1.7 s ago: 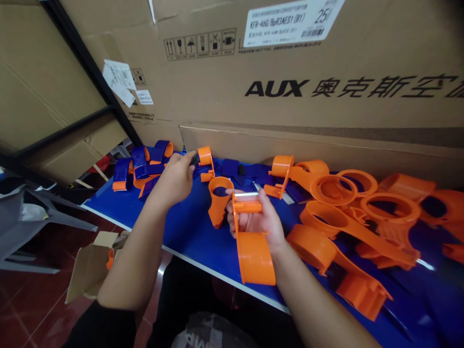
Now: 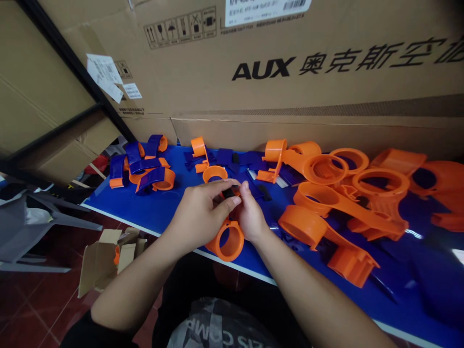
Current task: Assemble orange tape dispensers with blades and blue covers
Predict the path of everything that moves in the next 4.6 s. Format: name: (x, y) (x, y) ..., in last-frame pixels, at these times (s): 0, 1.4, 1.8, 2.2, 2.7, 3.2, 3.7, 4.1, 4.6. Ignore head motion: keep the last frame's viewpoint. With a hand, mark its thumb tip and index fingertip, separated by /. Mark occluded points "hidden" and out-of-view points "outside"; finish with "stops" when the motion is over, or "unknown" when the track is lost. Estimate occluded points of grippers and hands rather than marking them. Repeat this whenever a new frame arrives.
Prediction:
orange tape dispenser body: (228, 234) (220, 221) (226, 215) (228, 216) (227, 222) (219, 220) stops
small blue plastic side plate: hidden hidden hidden hidden (195, 175) (227, 187) (231, 196) (233, 197) (234, 188)
small black plastic roller: (230, 192) (230, 184) (236, 182) (236, 181) (233, 183) (234, 185) (234, 186) (236, 184) hidden
left hand: (236, 199)/(244, 180) (243, 184)/(238, 178) (191, 154)/(193, 153) (194, 168)/(193, 163) (205, 173)/(204, 168) (225, 188)/(225, 177) (224, 202)/(223, 204) (223, 204)/(226, 207) (229, 182)/(242, 180)
right hand: (243, 177)/(221, 180) (242, 181)/(228, 178) (246, 174)/(232, 176) (246, 173)/(231, 173) stops

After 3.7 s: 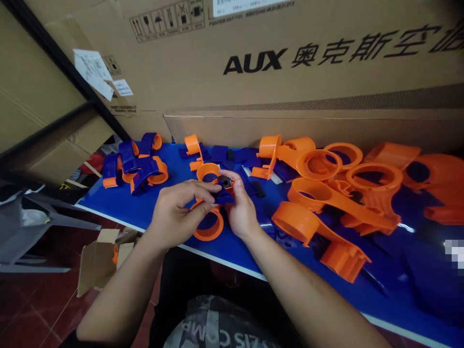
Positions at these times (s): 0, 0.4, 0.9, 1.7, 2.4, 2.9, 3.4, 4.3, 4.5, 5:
orange tape dispenser body: (210, 218) (214, 219) (211, 217) (213, 221) (211, 220) (214, 225) (216, 227) (223, 242) (224, 244) (202, 243)
small blue plastic side plate: (221, 193) (223, 194) (225, 185) hidden hidden (223, 186) (222, 187) (222, 199) (225, 201) (210, 198)
left hand: (214, 200)/(213, 201) (213, 202)/(215, 205) (219, 179)/(232, 177) (229, 177)/(235, 175) (225, 185)/(225, 179) (225, 190)/(223, 182) (229, 193)/(223, 182) (226, 208)/(228, 188) (227, 211)/(228, 193) (220, 204)/(221, 181)
right hand: (238, 175)/(220, 173) (240, 174)/(222, 173) (237, 175)/(221, 171) (237, 176)/(215, 178) (228, 174)/(216, 175) (234, 172)/(210, 182) (230, 173)/(216, 196) unknown

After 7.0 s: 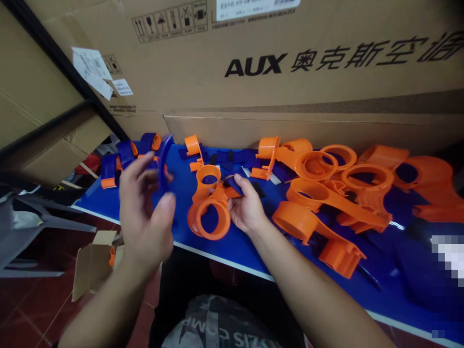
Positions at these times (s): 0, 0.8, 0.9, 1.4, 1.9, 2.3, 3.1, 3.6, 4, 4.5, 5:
orange tape dispenser body: (210, 212) (200, 192) (201, 188) (215, 175) (208, 176) (207, 175) (221, 171) (221, 170) (218, 168) stops
curved blue cover: (162, 166) (182, 133) (174, 132) (175, 186) (172, 175) (171, 169) (201, 166) (203, 165) (201, 172) stops
left hand: (172, 188)/(154, 156) (192, 141)/(175, 139) (190, 142)/(173, 144) (162, 180)/(188, 180) (163, 178)/(187, 173) (174, 180)/(192, 175) (208, 175)/(203, 176) (205, 176)/(209, 170) (207, 202)/(202, 174) (212, 205)/(197, 177) (210, 202)/(193, 178)
right hand: (233, 172)/(230, 175) (213, 189)/(201, 195) (215, 187)/(203, 190) (229, 190)/(208, 184) (221, 195)/(204, 186) (214, 194)/(205, 186) (205, 202)/(211, 184) (209, 197)/(210, 183) (213, 193)/(211, 183) (212, 194)/(210, 188) (213, 194)/(212, 189)

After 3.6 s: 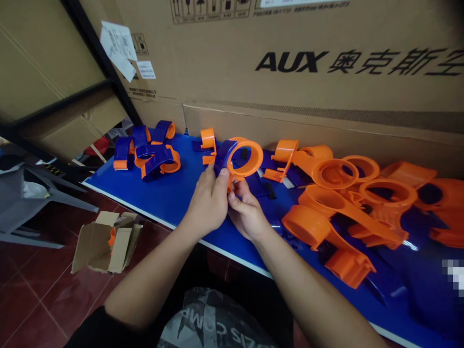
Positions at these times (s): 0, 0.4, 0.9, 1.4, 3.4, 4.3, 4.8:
curved blue cover: (223, 158) (221, 164) (218, 169) (219, 167) (221, 166) (226, 168) (218, 169)
left hand: (226, 168)/(227, 163) (224, 194)/(220, 167) (229, 198)/(215, 169) (227, 195)/(209, 170) (225, 198)/(231, 180) (229, 202)/(243, 180) (230, 195)/(204, 165)
right hand: (228, 190)/(228, 177) (232, 186)/(228, 177) (231, 187)/(226, 182) (232, 187)/(229, 183) (231, 188)/(228, 187) (237, 184)/(230, 187) unknown

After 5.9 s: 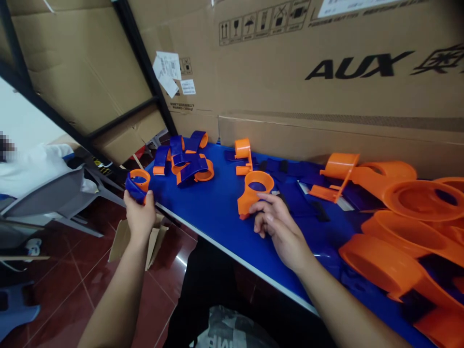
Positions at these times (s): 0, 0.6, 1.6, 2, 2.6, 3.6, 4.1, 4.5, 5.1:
orange tape dispenser body: (140, 181) (157, 181) (161, 182) stops
orange tape dispenser body: (244, 156) (244, 156) (244, 153) (240, 154) (296, 213) (286, 241) (286, 262) (300, 271) (302, 264)
orange tape dispenser body: (254, 192) (254, 192) (255, 192) (267, 189) (275, 180) stops
curved blue cover: (134, 189) (146, 174) stops
metal blade: hidden hidden hidden hidden hidden (276, 214) (281, 209) (284, 205) (288, 200)
left hand: (149, 192)/(128, 189) (164, 178)/(140, 175) (245, 170)/(246, 166) (235, 155)/(236, 147) (285, 201)/(289, 199) (276, 221)/(279, 213) (272, 209)/(287, 211) (283, 207)/(309, 211) (282, 195)/(285, 198)
right hand: (264, 209)/(258, 195) (262, 209)/(258, 197) (237, 226)/(240, 202) (259, 216)/(254, 202) (267, 211)/(286, 194) (302, 236)/(281, 199) (296, 206)/(261, 216) (307, 201)/(262, 214) (308, 197)/(270, 209)

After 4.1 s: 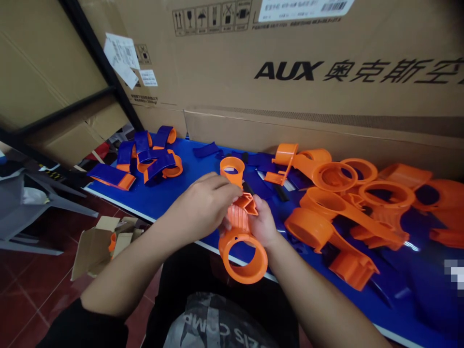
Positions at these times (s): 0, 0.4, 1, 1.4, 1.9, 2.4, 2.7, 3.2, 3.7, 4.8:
orange tape dispenser body: (242, 240) (253, 244) (257, 238) (257, 241) (247, 240) (238, 234) (220, 228) (235, 231) (236, 231) (244, 232)
metal blade: (235, 194) (238, 190) (242, 185) (255, 194) (244, 193) (233, 192) (226, 193) (231, 194) stops
left hand: (230, 195)/(241, 195) (238, 192)/(258, 193) (236, 181)/(239, 185) (255, 191)/(250, 188) (244, 194)/(238, 195) (231, 192)/(230, 196) (224, 191)/(225, 194) (223, 191)/(228, 196) (230, 192)/(225, 195) (230, 154)/(232, 154)
right hand: (249, 190)/(224, 203) (257, 185)/(225, 201) (258, 181)/(231, 195) (258, 181)/(223, 193) (254, 184)/(235, 201) (239, 183)/(229, 190) (233, 187)/(223, 191) (237, 182)/(226, 188) (239, 181)/(228, 189) (241, 184)/(225, 190)

